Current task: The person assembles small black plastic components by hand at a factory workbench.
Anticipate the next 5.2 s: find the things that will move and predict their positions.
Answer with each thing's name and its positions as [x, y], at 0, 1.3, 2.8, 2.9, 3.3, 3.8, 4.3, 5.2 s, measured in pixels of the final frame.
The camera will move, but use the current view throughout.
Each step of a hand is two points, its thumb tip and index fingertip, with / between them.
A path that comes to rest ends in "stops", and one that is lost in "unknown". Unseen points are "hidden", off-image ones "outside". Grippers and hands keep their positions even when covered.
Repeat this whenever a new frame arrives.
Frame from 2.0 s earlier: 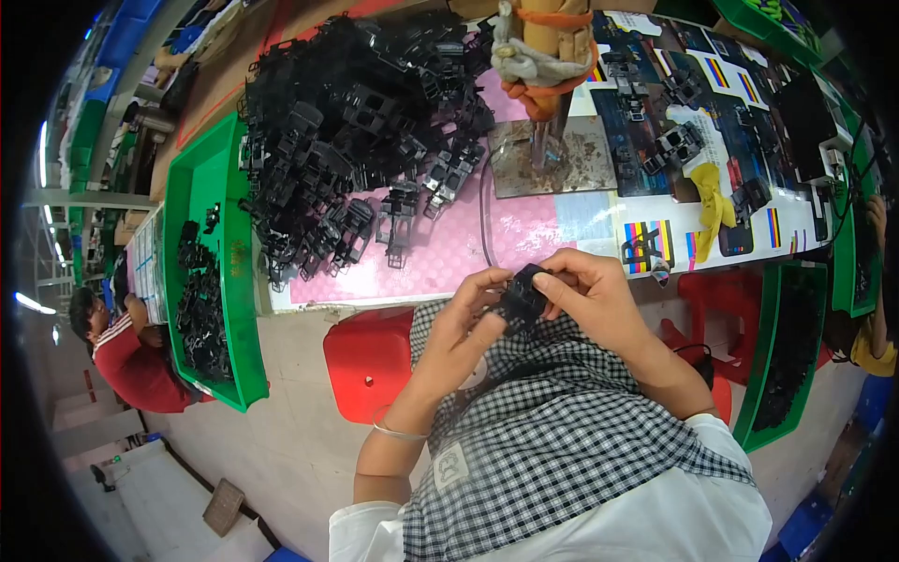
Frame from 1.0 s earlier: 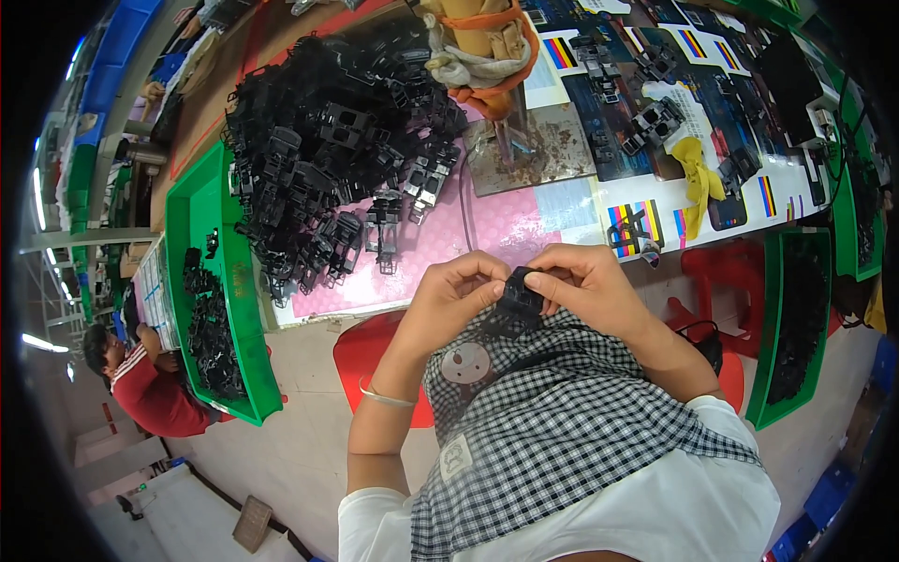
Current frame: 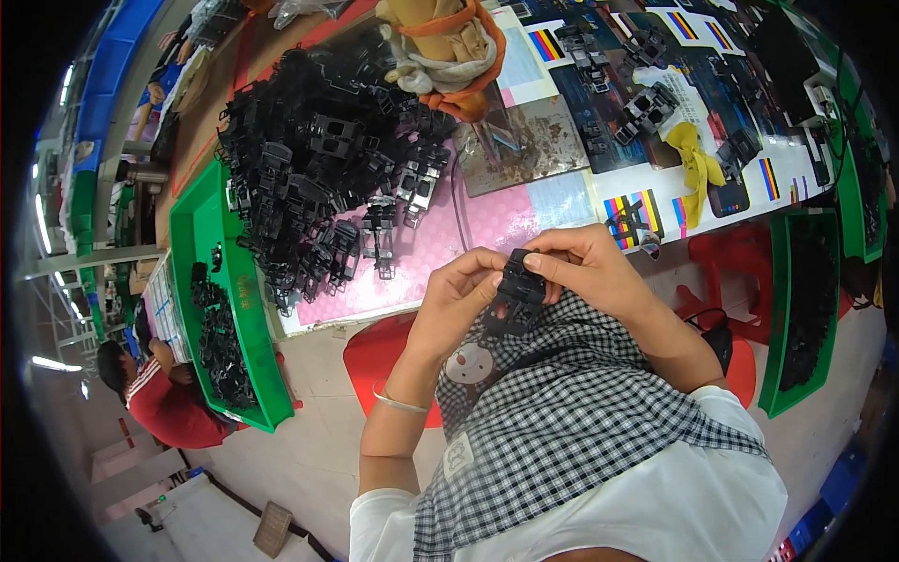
black plastic toy car shell: [518, 288] [547, 374] [517, 193] stops
left hand: [503, 273]/[511, 271] [535, 376]/[539, 370] [504, 191]/[511, 190] stops
right hand: [534, 260]/[518, 257] [558, 355]/[547, 353] [535, 171]/[527, 181] stops

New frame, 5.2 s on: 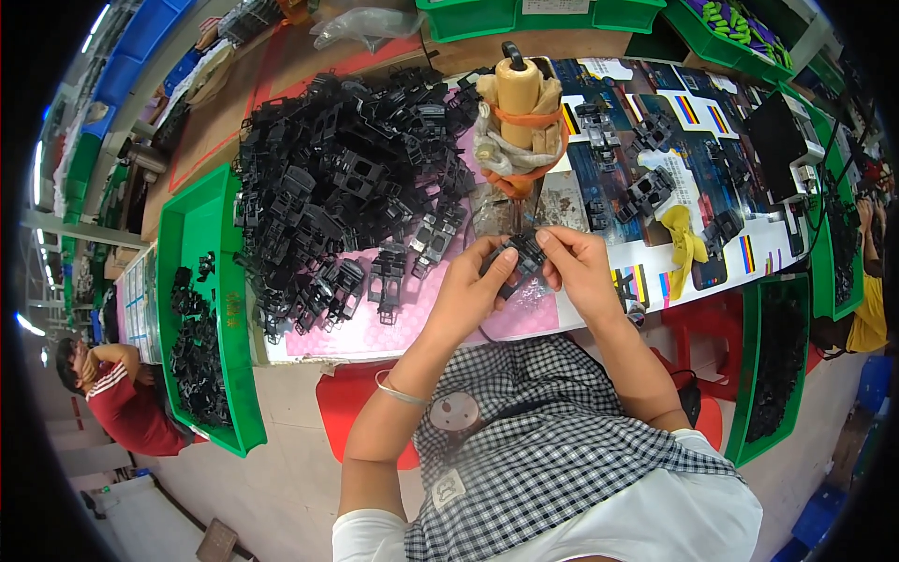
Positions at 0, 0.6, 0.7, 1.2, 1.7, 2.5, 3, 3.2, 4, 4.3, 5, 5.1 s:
black plastic toy car shell: [521, 257] [520, 257] [521, 256] [517, 253] [519, 257] [516, 260] [501, 276] [497, 276] [505, 260] stops
left hand: [513, 250]/[513, 251] [514, 251]/[513, 250] [514, 250]/[513, 248] [512, 247]/[512, 246] [512, 253]/[511, 250] [511, 251]/[510, 248] [496, 279]/[495, 263] [491, 278]/[488, 265] [501, 261]/[495, 249] stops
right hand: [541, 237]/[529, 242] [541, 234]/[529, 240] [541, 234]/[529, 240] [538, 232]/[526, 240] [539, 234]/[527, 241] [537, 235]/[525, 240] [536, 268]/[525, 259] [520, 292]/[519, 269] [526, 266]/[525, 255] stops

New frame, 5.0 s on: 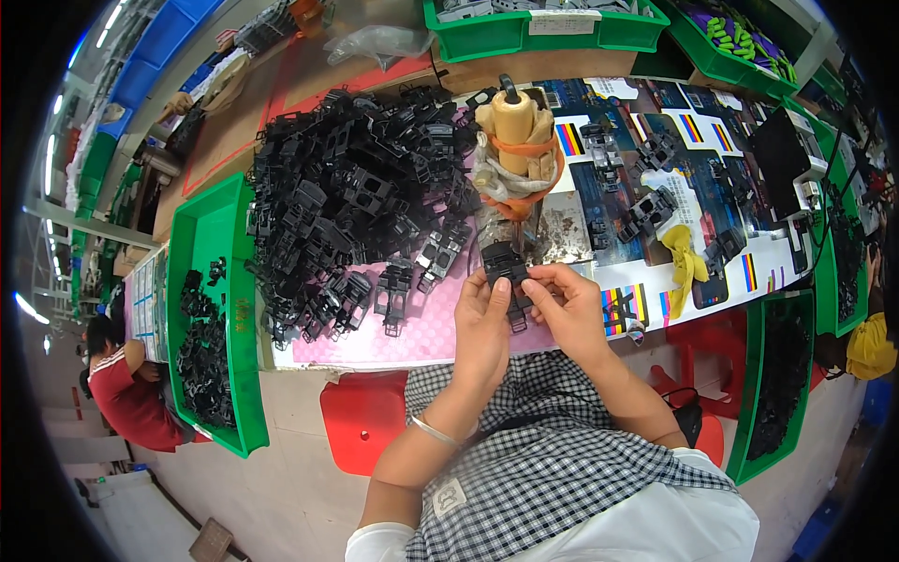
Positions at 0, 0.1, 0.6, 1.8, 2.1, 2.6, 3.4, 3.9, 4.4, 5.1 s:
black plastic toy car shell: [506, 277] [505, 277] [508, 275] [505, 277] [506, 274] [497, 287] [514, 321] [527, 319] [533, 324] [534, 332]
left hand: [504, 281]/[499, 270] [504, 281]/[499, 270] [505, 277]/[502, 267] [503, 279]/[500, 268] [504, 275]/[501, 265] [497, 292]/[493, 277] [488, 319]/[498, 307] [501, 320]/[509, 306] [519, 349]/[517, 318] [509, 340]/[502, 331]
right hand: [528, 286]/[527, 276] [528, 287]/[527, 277] [530, 284]/[529, 274] [527, 285]/[527, 275] [528, 282]/[527, 272] [520, 297]/[518, 284] [539, 330]/[543, 316] [550, 332]/[556, 319] [554, 334]/[559, 323] [552, 345]/[557, 338]

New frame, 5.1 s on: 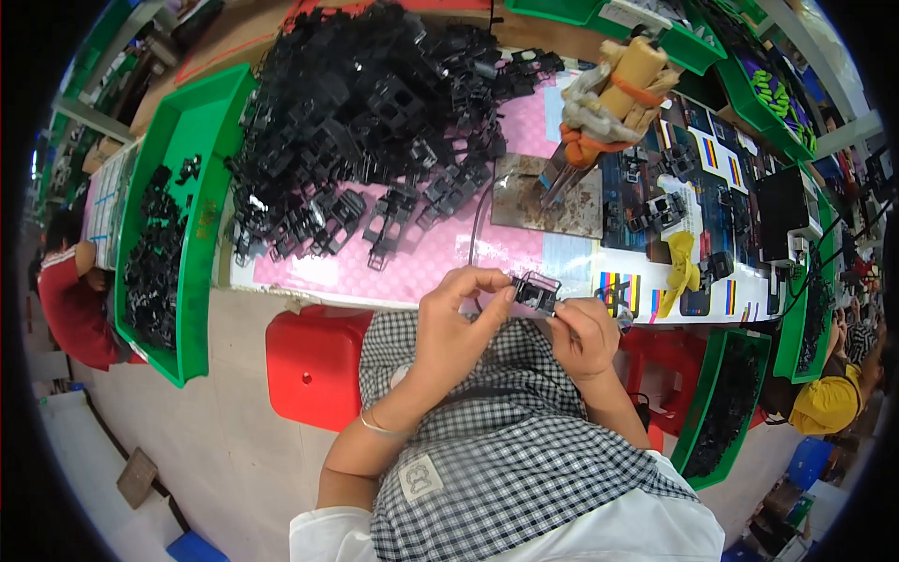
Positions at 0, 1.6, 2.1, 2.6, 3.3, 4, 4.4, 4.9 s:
black plastic toy car shell: [535, 294] [581, 280] [535, 257] [529, 242] [531, 237] [531, 237] [532, 236] [512, 291]
left hand: [509, 296]/[503, 286] [555, 298]/[552, 293] [510, 250]/[511, 254] [504, 230]/[508, 240] [508, 223]/[513, 234] [508, 223]/[511, 233] [508, 224]/[511, 233] [487, 295]/[491, 298]
right hand: [547, 313]/[560, 304] [597, 286]/[594, 283] [570, 253]/[566, 247] [565, 239]/[559, 237] [565, 233]/[560, 231] [566, 231]/[561, 230] [566, 230]/[562, 229] [545, 277]/[542, 274]

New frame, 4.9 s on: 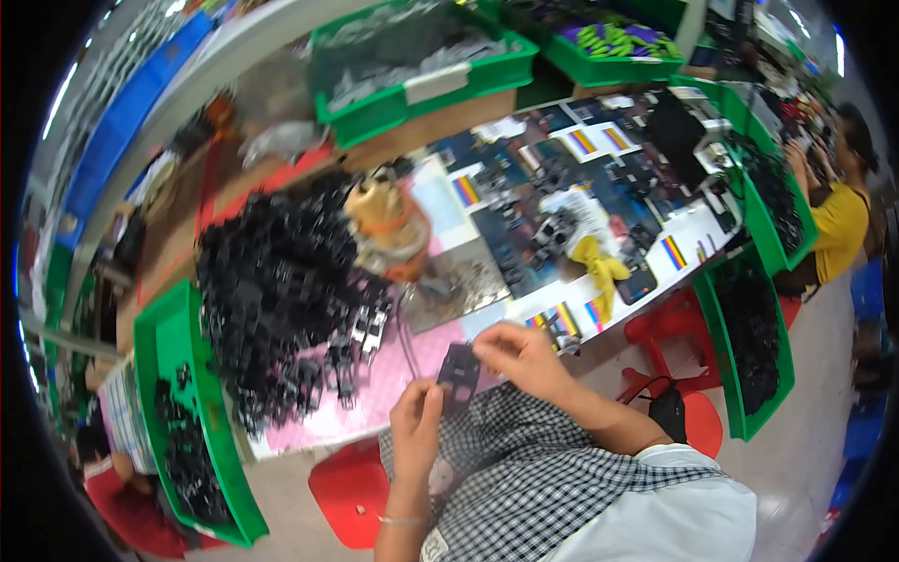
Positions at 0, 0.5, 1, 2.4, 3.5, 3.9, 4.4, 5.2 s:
black plastic toy car shell: [458, 375] [466, 382] [464, 382] [453, 337] [448, 335] [431, 360] [498, 338] [515, 362]
yellow cloth: [600, 268] [600, 268] [600, 268] [600, 268] [600, 268] [600, 268] [601, 271] [554, 370]
left hand: [437, 388]/[445, 388] [447, 402]/[454, 403] [448, 401]/[454, 408] [416, 325]/[420, 315] [411, 322]/[416, 313] [433, 385]/[429, 374] [499, 369]/[494, 365] [499, 388]/[496, 381]
right hand: [479, 350]/[478, 348] [480, 363]/[476, 358] [477, 363]/[472, 359] [477, 338]/[469, 331] [469, 331]/[462, 327] [463, 379]/[458, 368] [607, 284]/[607, 267] [536, 363]/[525, 346]

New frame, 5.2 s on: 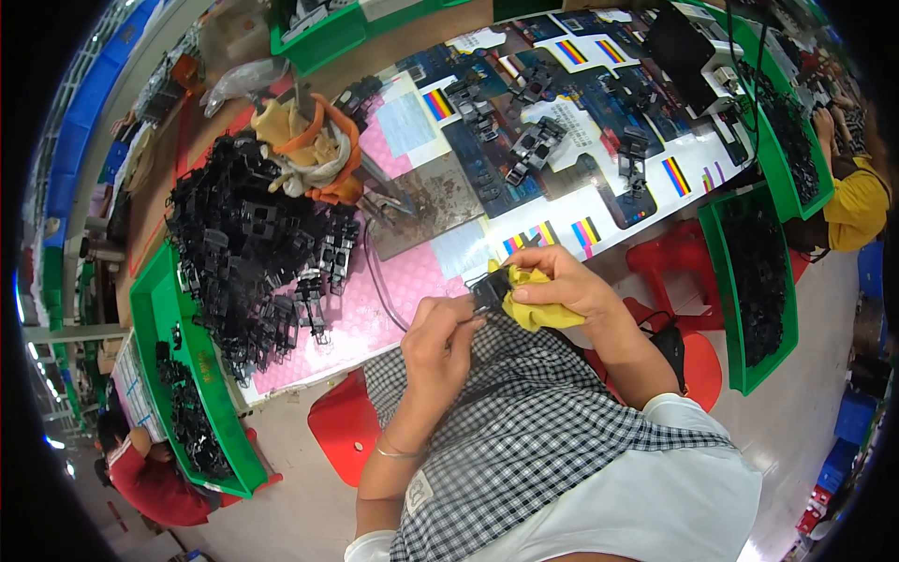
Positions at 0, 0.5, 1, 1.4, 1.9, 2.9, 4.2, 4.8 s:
black plastic toy car shell: [490, 292] [479, 276] [457, 274] [470, 281] [476, 307] [432, 283] [420, 249] [413, 278]
yellow cloth: [535, 301] [523, 297] [578, 195] [591, 190] stops
left hand: [474, 321]/[468, 314] [468, 313]/[464, 307] [453, 305]/[451, 302] [458, 313]/[457, 306] [452, 344]/[458, 318] [410, 298]/[420, 291] unknown
right hand: [513, 293]/[501, 273] [512, 271]/[508, 270] [576, 210]/[578, 186] [505, 266]/[494, 254] [501, 302]/[494, 291] [455, 263]/[450, 262] [443, 237]/[444, 235] [443, 263]/[440, 261]

